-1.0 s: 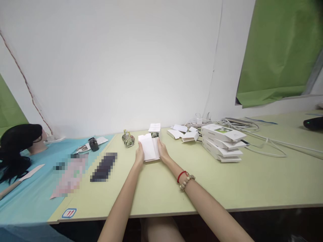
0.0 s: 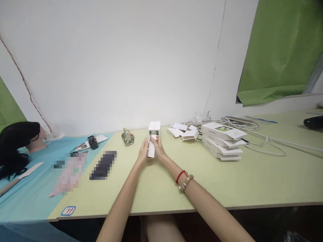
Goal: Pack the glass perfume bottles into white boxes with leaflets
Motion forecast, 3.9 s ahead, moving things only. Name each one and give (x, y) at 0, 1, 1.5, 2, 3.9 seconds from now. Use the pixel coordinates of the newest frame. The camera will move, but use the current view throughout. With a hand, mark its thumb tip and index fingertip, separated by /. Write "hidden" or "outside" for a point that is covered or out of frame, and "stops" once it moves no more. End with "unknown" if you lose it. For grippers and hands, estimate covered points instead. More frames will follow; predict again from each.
plain white cardboard box insert: (152, 147) (147, 147) (148, 142) (140, 139) (139, 140)
white perfume box with green flower picture: (224, 131) (224, 131) (224, 131) (224, 131) (215, 118)
right hand: (152, 138)/(152, 136) (149, 139)/(151, 134) (146, 142)/(154, 131) unknown

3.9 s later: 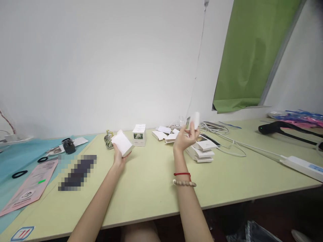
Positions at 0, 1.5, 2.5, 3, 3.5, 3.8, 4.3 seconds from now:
plain white cardboard box insert: (122, 143) (123, 141) (127, 138) (134, 141) (139, 142) (138, 142) (136, 141)
white perfume box with green flower picture: (192, 123) (138, 152) (133, 157) stops
left hand: (114, 144)/(120, 141) (113, 143)/(122, 140) (124, 141)/(128, 139) (134, 145)/(135, 143) (140, 148)/(137, 144) (138, 147)/(133, 140) (136, 146)/(128, 134)
right hand: (185, 127)/(191, 123) (146, 138)/(143, 134) (138, 140)/(139, 134) (141, 141)/(144, 130) (147, 135)/(146, 136) (145, 135)/(143, 135) (143, 134)/(141, 132)

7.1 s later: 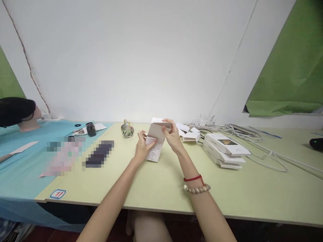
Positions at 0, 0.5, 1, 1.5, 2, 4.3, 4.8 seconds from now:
plain white cardboard box insert: (158, 130) (160, 132) (159, 132) (152, 135) (151, 135) hidden hidden
white perfume box with green flower picture: (154, 149) (153, 149) (153, 148) (152, 147) (151, 146) (141, 147) (123, 153)
left hand: (156, 140)/(146, 134) (157, 143)/(149, 134) (156, 141)/(150, 132) (154, 141)/(144, 129) (152, 139)/(148, 131) (134, 132)/(142, 131) (131, 139)/(131, 144)
right hand: (163, 127)/(163, 122) (169, 124)/(170, 115) (168, 124)/(169, 119) (160, 129)/(159, 129) (157, 133)/(157, 134) unknown

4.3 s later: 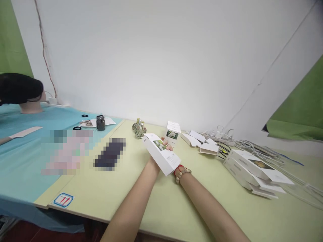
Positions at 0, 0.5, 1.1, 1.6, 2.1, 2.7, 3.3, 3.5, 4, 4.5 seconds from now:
white perfume box with green flower picture: (162, 154) (139, 157) (147, 165) (147, 166) (148, 165) (148, 166) (137, 147) (144, 145) (152, 148) (154, 150)
round glass perfume bottle with silver cap: hidden hidden hidden hidden (139, 126) (140, 127) (150, 143) (161, 146) (175, 132) (162, 136)
round glass perfume bottle: (140, 130) (140, 130) (146, 130) (144, 128) (151, 128) stops
left hand: (156, 135)/(165, 136) (150, 142)/(150, 149) (160, 155)/(161, 163) (160, 155)/(159, 166) (160, 157)/(160, 166) (161, 159)/(161, 168) (141, 131)/(144, 139) (135, 128)/(136, 133) (154, 143)/(144, 133) (155, 147)/(148, 135)

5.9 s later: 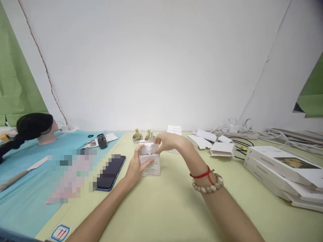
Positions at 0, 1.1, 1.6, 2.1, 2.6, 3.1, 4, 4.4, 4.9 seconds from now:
left hand: (151, 160)/(144, 146) (141, 152)/(142, 146) (145, 154)/(149, 153) (146, 154)/(146, 149) (147, 154)/(146, 153) (151, 161)/(150, 156) stops
right hand: (159, 154)/(155, 147) (159, 153)/(159, 153) (162, 154)/(158, 150) (159, 156)/(155, 144) (152, 151)/(149, 153) (155, 156)/(151, 154) unknown

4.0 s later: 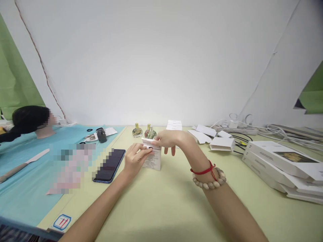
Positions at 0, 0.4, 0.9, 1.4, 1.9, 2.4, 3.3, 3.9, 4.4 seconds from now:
white perfume box with green flower picture: (152, 156) (152, 157) (153, 156) (164, 156) (176, 153) (174, 153) (172, 147) (173, 141) (173, 141)
left hand: (150, 153)/(152, 151) (151, 152)/(150, 150) (152, 152)/(152, 149) (161, 153)/(162, 149) (173, 150)/(173, 144) (171, 151)/(171, 143) (172, 156)/(164, 146) (164, 148)/(162, 145) (175, 160)/(174, 156)

